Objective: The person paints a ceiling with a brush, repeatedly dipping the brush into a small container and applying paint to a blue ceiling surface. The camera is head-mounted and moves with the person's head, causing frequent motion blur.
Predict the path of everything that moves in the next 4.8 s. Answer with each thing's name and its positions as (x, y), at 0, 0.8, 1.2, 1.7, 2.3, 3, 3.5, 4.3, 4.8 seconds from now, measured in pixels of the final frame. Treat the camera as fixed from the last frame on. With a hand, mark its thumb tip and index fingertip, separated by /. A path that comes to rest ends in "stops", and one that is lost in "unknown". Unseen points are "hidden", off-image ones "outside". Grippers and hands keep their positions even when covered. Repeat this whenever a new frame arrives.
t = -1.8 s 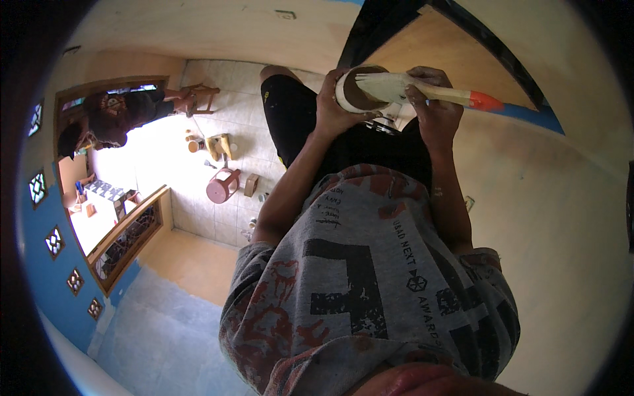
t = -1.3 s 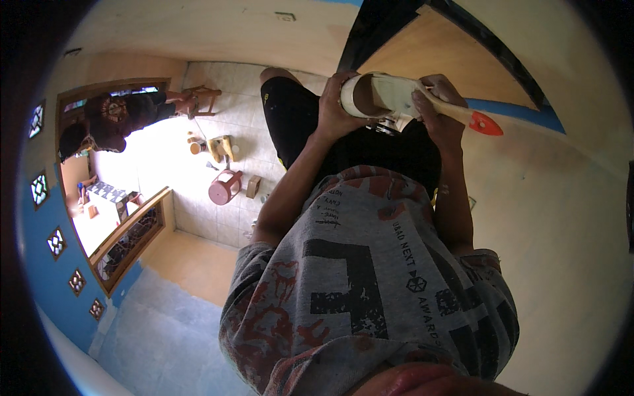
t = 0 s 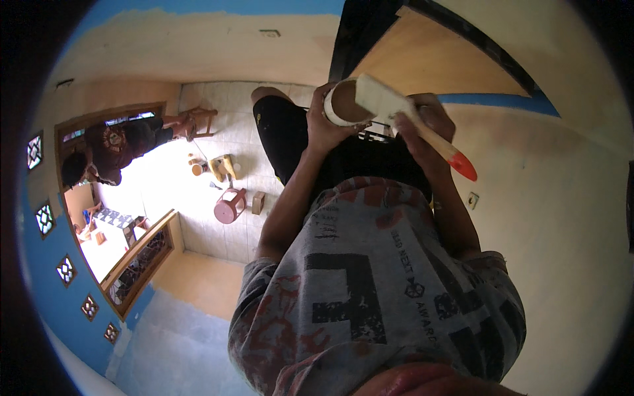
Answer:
wooden paintbrush with orange tip: (412, 119) (416, 123) (414, 123) (421, 116) (417, 116) (416, 93) (404, 102) hidden hidden
small white paint cup: (348, 104) (351, 107) (354, 105) (357, 103) (351, 98) (345, 85) (343, 90) (342, 88) (348, 93)
right hand: (397, 113)/(407, 114) (396, 117)/(405, 118) (399, 116)/(407, 119) (403, 110)/(410, 116) (399, 105)/(406, 108) (394, 91)/(405, 94) (388, 88)/(400, 97) unknown

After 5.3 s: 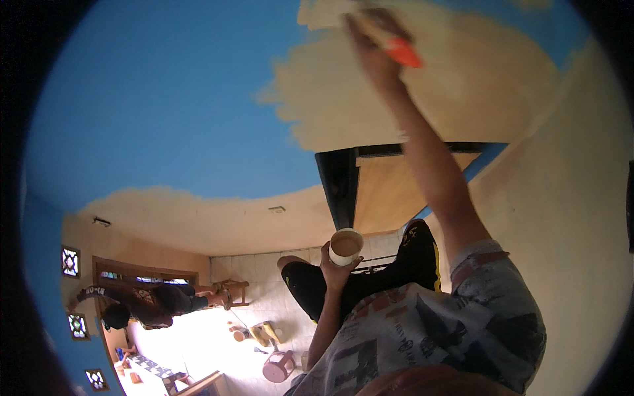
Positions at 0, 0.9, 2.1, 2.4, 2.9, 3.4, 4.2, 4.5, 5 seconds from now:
wooden paintbrush with orange tip: (371, 30) (309, 27) (455, 54) (520, 81) (402, 50) (559, 91) (563, 71) (426, 6) (381, 13)
right hand: (355, 20)/(369, 19) (294, 26)/(307, 21) (437, 43)/(445, 43) (511, 69)/(515, 73) (390, 44)/(399, 39) (544, 76)/(547, 82) (551, 57)/(553, 60) outside outside

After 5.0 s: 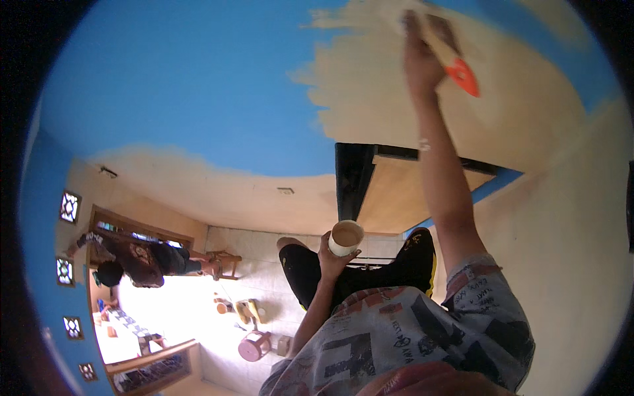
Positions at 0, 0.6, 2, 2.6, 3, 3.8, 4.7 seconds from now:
wooden paintbrush with orange tip: (431, 38) (413, 31) (382, 57) (465, 74) (275, 57) (265, 53) (320, 7)
right hand: (403, 16)/(410, 17) (392, 13)/outside (355, 45)/(366, 37) (433, 59)/(455, 50) (268, 51)/(274, 41) (258, 51)/(265, 47) (300, 2)/(312, 6)

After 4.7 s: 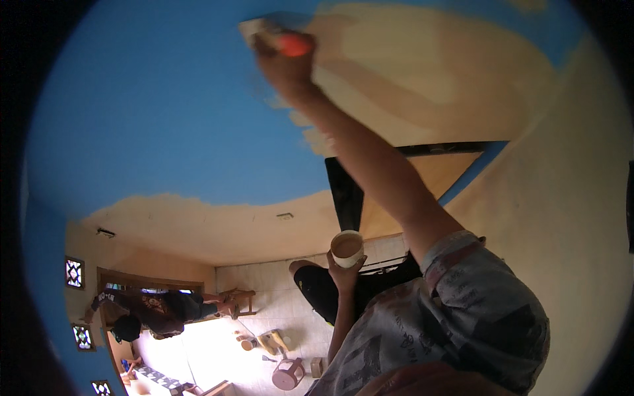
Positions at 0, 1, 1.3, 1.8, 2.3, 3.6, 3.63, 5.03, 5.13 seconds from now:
wooden paintbrush with orange tip: (272, 39) (306, 100) (400, 189) (385, 206) (376, 214) (355, 240) (355, 240) (395, 241) (398, 241)
small white paint cup: (347, 249) (347, 249) (361, 246) stops
left hand: (365, 255)/(338, 245) (364, 256)/(338, 246) (378, 255)/(347, 241) stops
right hand: (253, 38)/(265, 40) (288, 107)/(286, 87) (392, 185)/(391, 180) (373, 216)/(370, 207) (364, 228)/(355, 207) (357, 248)/(334, 222) (357, 248)/(334, 222) (383, 244)/(389, 241) (386, 243)/(392, 241)

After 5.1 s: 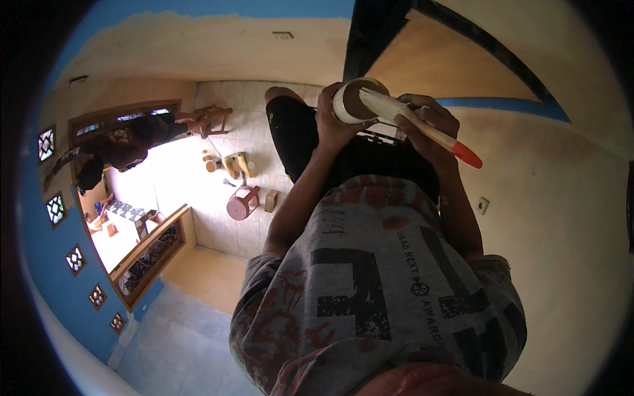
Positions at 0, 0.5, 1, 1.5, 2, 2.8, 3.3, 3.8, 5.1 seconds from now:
wooden paintbrush with orange tip: (416, 122) (405, 129) (422, 116) (434, 101) (404, 116) (408, 117) (409, 124) (555, 13) hidden
small white paint cup: (359, 101) (356, 98) (354, 94) (358, 99) (351, 99) (348, 94) (347, 96) (352, 93) (358, 95)
right hand: (399, 115)/(408, 117) (392, 128)/(407, 126) (407, 115)/(415, 110) (429, 90)/(425, 89) (396, 109)/(399, 108) stops

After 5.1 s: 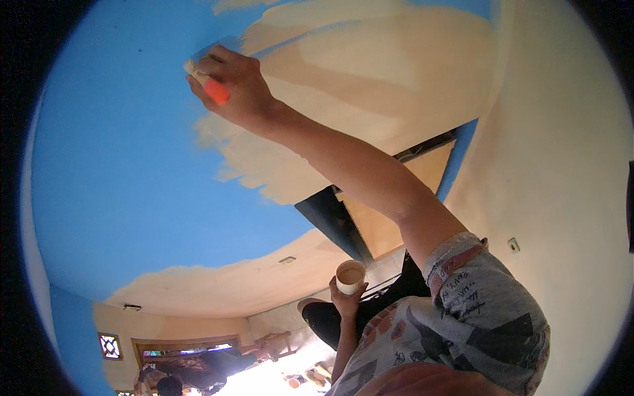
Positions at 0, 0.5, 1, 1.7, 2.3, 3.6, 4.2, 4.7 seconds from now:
wooden paintbrush with orange tip: (204, 80) (462, 22) (254, 75) (209, 105) (501, 40) (246, 34) outside (186, 98)
small white paint cup: (350, 277) (355, 275) (347, 277) (346, 276) (352, 276) (344, 276) (345, 276) (337, 279)
right hand: (202, 79)/(206, 71) (433, 7)/(443, 16) (235, 76)/(247, 71) (208, 108)/(205, 103) (481, 26)/(488, 35) (238, 36)/(241, 29) outside (180, 97)/(178, 87)

